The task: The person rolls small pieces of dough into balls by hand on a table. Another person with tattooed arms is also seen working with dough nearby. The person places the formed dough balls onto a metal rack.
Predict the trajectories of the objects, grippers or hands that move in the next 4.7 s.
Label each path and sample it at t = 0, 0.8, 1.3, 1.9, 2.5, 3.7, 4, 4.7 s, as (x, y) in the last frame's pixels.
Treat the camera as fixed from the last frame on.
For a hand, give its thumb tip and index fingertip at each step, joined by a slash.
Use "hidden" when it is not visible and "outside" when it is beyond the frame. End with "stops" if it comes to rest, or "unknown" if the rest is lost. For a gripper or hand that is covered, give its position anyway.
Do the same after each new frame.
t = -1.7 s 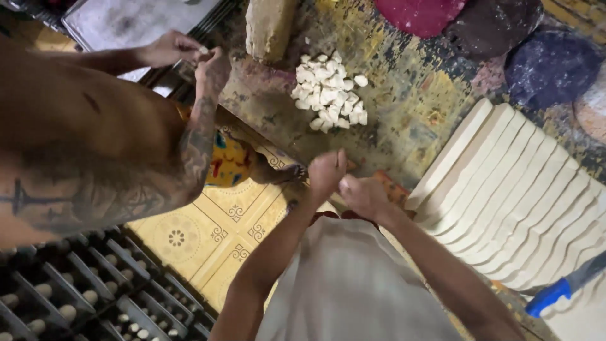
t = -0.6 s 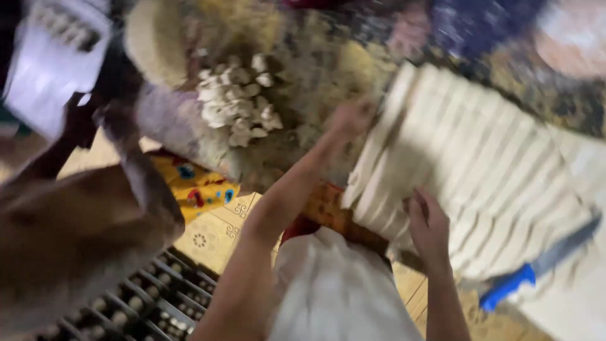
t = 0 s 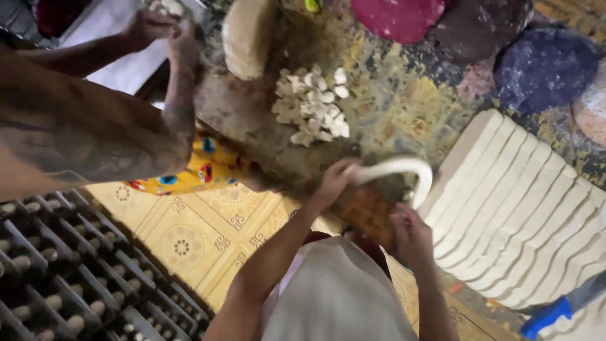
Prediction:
long white dough strip: (407, 166) (400, 202) (395, 204) (394, 211) (398, 200) (398, 209) stops
left hand: (357, 176)/(358, 159) (341, 205)/(334, 219) (333, 205)/(331, 193) (321, 179)/(316, 180) (329, 192)/(326, 204) (335, 209)/(338, 198) (335, 193)/(333, 206) (339, 189)/(334, 203)
right hand: (398, 219)/(399, 209) (339, 234)/(344, 227) (329, 220)/(327, 200) (323, 227)/(325, 221) (332, 219)/(336, 214) (335, 219)/(335, 197) (340, 227)/(336, 206) (334, 218)/(343, 211)

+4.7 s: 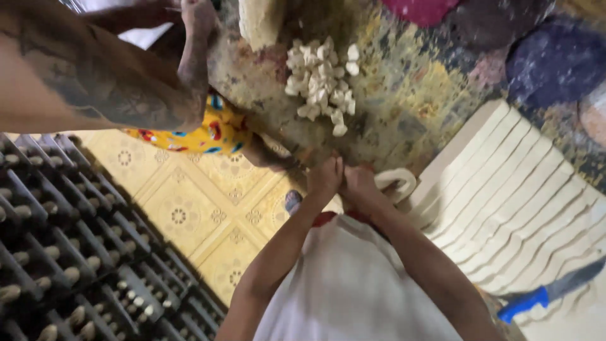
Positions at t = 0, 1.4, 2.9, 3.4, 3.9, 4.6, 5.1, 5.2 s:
long white dough strip: (396, 176) (383, 183) (342, 176) (359, 148) (347, 174) (349, 176) (346, 168) (346, 168)
left hand: (342, 156)/(336, 170) (335, 161)/(327, 171) (342, 164)/(338, 164) (347, 137)/(337, 122) (343, 152)/(337, 160) (347, 156)/(338, 169) (342, 162)/(345, 151) (341, 165)/(342, 166)
right hand: (334, 183)/(344, 178) (334, 183)/(332, 164) (352, 178)/(346, 160) (354, 154)/(353, 153) (336, 179)/(345, 181) (337, 185)/(347, 181) (349, 156)/(348, 151) (347, 182)/(347, 161)

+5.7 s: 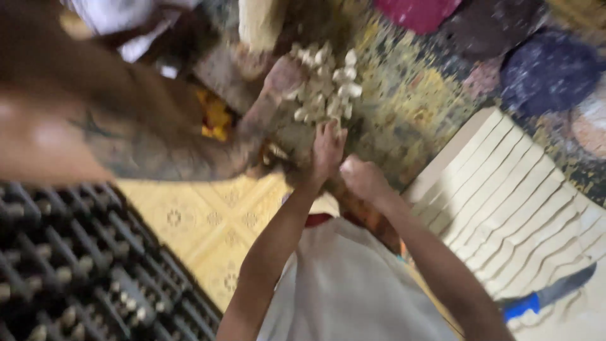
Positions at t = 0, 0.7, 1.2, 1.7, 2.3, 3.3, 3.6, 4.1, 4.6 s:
long white dough strip: (347, 167) (347, 184) (343, 184) (340, 184) hidden hidden (327, 186) (349, 203) (290, 194)
left hand: (344, 133)/(334, 126) (340, 145)/(334, 155) (347, 167)/(342, 176) (342, 145)/(335, 155) (349, 165)/(343, 178) (349, 167)/(343, 178) (342, 133)/(334, 132) (348, 187)/(347, 196) (326, 131)/(320, 132)
right hand: (348, 177)/(349, 171) (345, 188)/(346, 189) (353, 190)/(347, 166) (342, 189)/(346, 190) (344, 193)/(348, 184) (355, 187)/(355, 182) (340, 192)/(336, 187) (353, 212)/(355, 198) (291, 194)/(300, 198)

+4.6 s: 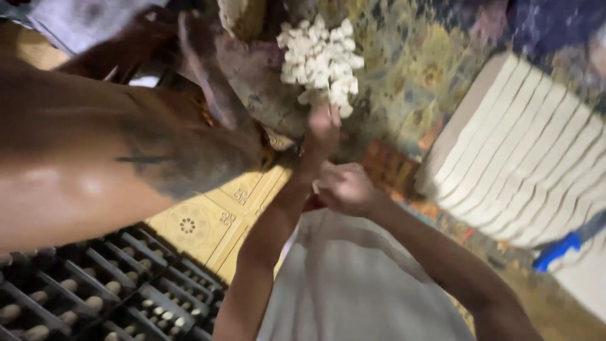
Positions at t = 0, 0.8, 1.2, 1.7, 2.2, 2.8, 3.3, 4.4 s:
long white dough strip: (470, 117) (470, 117) (458, 121) (467, 130) (414, 142) (412, 129) (376, 157) (431, 134)
left hand: (340, 113)/(332, 115) (463, 158)/(458, 157) (505, 64)/(513, 49) (453, 150)/(448, 142) (341, 161)/(332, 147) (349, 153)/(332, 140) (341, 153)/(334, 145) (330, 146)/(319, 140)
right hand: (321, 186)/(329, 188) (517, 157)/(513, 149) (557, 84)/(567, 65) (530, 89)/(544, 69) (445, 152)/(456, 143) (448, 171)/(461, 165) (412, 191)/(406, 177) (339, 186)/(344, 180)

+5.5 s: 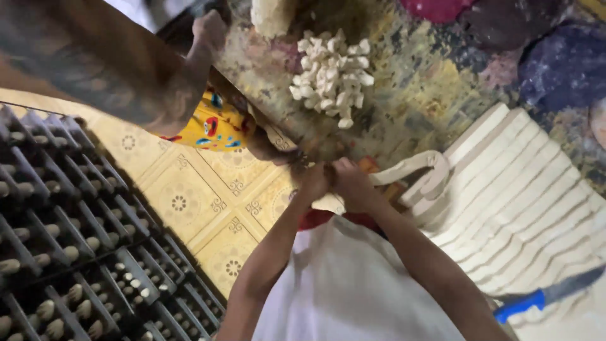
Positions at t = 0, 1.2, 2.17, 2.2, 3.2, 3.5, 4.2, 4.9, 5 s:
long white dough strip: (426, 159) (426, 165) (423, 170) (425, 170) (424, 174) (424, 182) (428, 180) (427, 187) (428, 175)
left hand: (332, 170)/(332, 172) (326, 142)/(319, 144) (348, 171)/(350, 159) (346, 169)/(346, 164) (335, 159)/(331, 171) (334, 143)/(320, 128) (341, 134)/(328, 113) (339, 133)/(331, 116) (349, 150)/(343, 128)
right hand: (330, 189)/(330, 169) (332, 186)/(333, 177) (340, 176)/(337, 166) (340, 177)/(338, 166) (338, 180)/(343, 183) (332, 163)/(338, 158) (337, 149)/(337, 154) (346, 173)/(343, 173) (344, 176)/(346, 171)

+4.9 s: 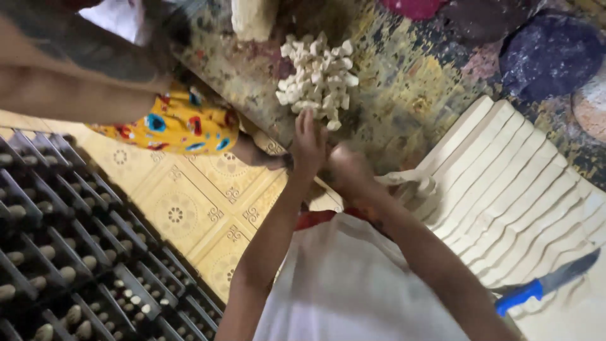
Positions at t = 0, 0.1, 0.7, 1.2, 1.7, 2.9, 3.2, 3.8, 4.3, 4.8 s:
long white dough strip: (417, 177) (417, 165) (416, 176) (414, 176) (414, 174) (413, 182) (415, 180) (422, 188) (417, 187) (412, 184)
left hand: (327, 127)/(317, 111) (338, 143)/(330, 121) (336, 128)/(327, 116) (344, 147)/(339, 160) (357, 162)/(352, 168) (348, 125)/(342, 132) (366, 167)/(365, 163) (361, 140)/(354, 124) (366, 158)/(360, 171) (373, 169)/(371, 161)
right hand: (335, 167)/(333, 168) (333, 171)/(335, 165) (342, 163)/(344, 159) (337, 182)/(347, 178) (363, 180)/(358, 165) (350, 174)/(358, 168) (375, 181)/(365, 158) (381, 159)/(376, 161) (372, 182)/(373, 181) (372, 178)/(372, 158)

